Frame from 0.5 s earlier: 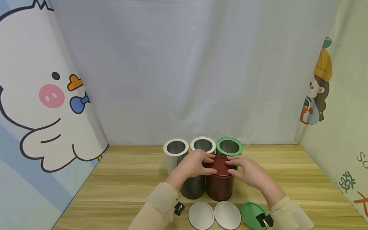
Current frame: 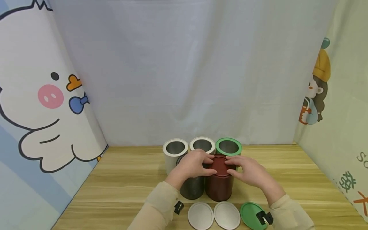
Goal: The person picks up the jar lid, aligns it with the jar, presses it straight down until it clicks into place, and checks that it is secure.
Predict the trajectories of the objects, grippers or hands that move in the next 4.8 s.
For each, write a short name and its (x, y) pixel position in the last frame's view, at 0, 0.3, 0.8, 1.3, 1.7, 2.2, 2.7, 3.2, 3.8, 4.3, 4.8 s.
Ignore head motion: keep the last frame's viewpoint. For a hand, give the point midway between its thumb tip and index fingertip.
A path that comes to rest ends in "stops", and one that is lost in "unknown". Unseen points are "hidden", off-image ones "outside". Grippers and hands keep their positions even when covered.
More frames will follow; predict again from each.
left hand: (211, 165) (211, 164) (211, 164) (212, 163) (211, 163) (207, 170) (195, 181) (189, 190) (189, 204) (192, 209) (193, 210)
right hand: (221, 164) (222, 164) (222, 163) (222, 164) (224, 163) (223, 171) (216, 182) (210, 194) (205, 204) (202, 208) (200, 209)

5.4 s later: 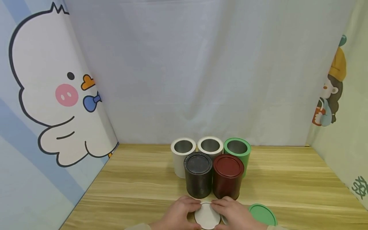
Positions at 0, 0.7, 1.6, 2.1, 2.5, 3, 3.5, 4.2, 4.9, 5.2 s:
white round jar lid: (207, 215) (206, 214) (206, 200) (207, 190) (205, 181) (197, 167) (190, 153) (186, 144) stops
left hand: (199, 210) (197, 207) (196, 194) (196, 186) (195, 177) (188, 165) (182, 152) (179, 143) stops
right hand: (207, 210) (206, 208) (208, 195) (209, 187) (208, 177) (201, 165) (194, 151) (188, 145) stops

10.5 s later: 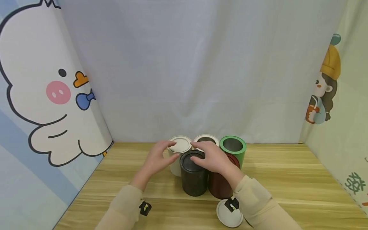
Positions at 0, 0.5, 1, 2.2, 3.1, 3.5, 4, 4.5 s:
left hand: (175, 147) (185, 154) (193, 161) (218, 192) (221, 205) (220, 208) stops
right hand: (188, 148) (198, 155) (208, 164) (230, 183) (231, 201) (230, 205) (230, 206) (228, 208)

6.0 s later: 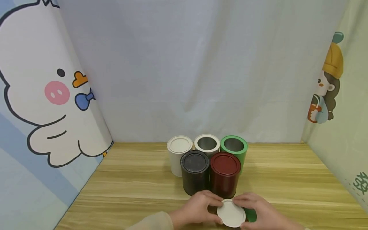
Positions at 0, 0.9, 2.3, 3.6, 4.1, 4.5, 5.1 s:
white round jar lid: (231, 213) (229, 199) (216, 165) (208, 138) (206, 139) stops
left hand: (219, 207) (216, 194) (205, 162) (199, 138) stops
right hand: (229, 207) (230, 195) (218, 163) (210, 136) (209, 137) stops

